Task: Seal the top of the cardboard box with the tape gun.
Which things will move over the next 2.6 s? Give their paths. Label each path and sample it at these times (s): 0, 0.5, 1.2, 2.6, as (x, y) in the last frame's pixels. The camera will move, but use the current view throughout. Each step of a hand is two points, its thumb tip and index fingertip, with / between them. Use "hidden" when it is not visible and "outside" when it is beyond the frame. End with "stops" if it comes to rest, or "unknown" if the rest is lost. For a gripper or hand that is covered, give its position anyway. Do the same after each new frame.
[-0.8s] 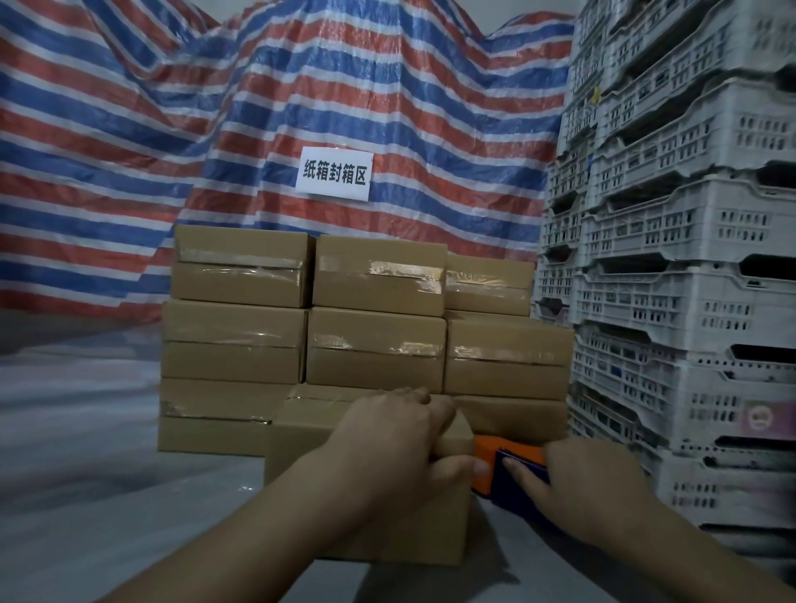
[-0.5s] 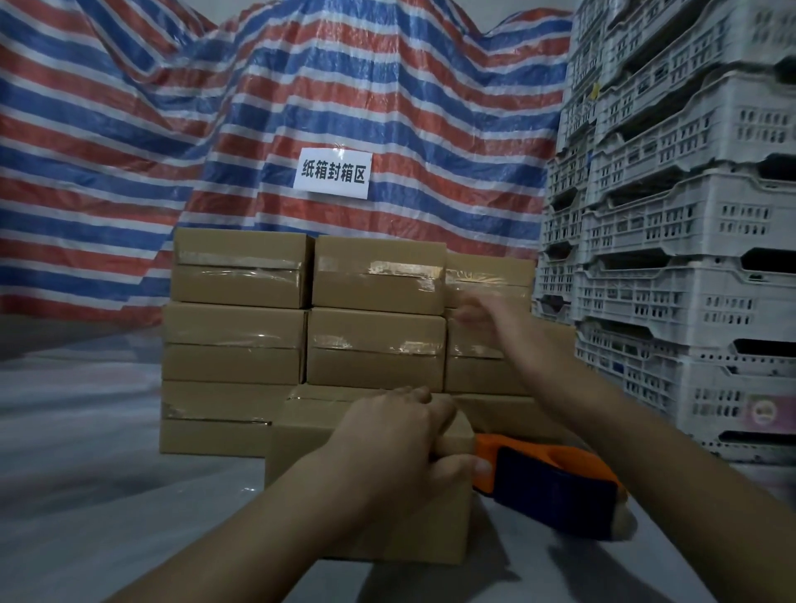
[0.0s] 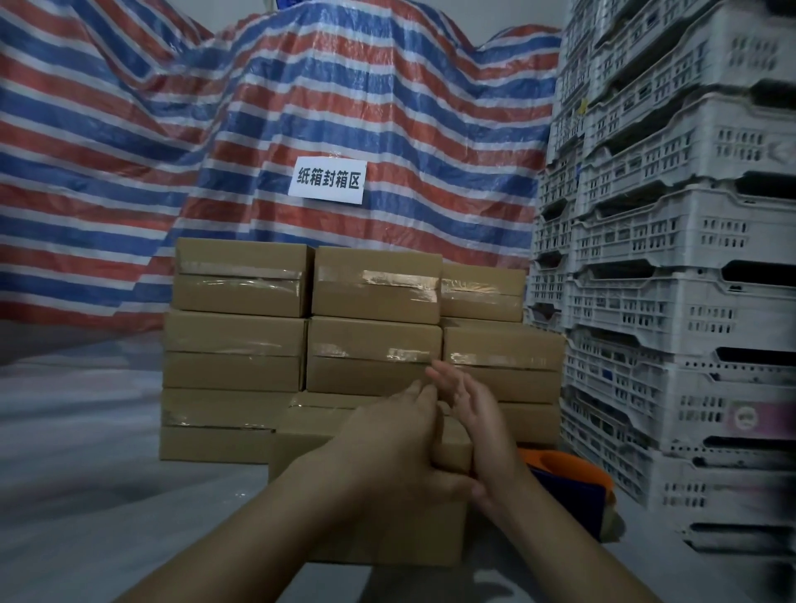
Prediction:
brown cardboard box: (371, 480) (373, 481) (393, 450) (500, 296)
left hand: (481, 481)/(458, 383) (313, 440)/(312, 409) (323, 426)/(318, 396) (471, 278)/(459, 247)
right hand: (454, 383)/(425, 371) (466, 372)/(427, 365) (440, 471)/(477, 401) (547, 275)/(541, 287)

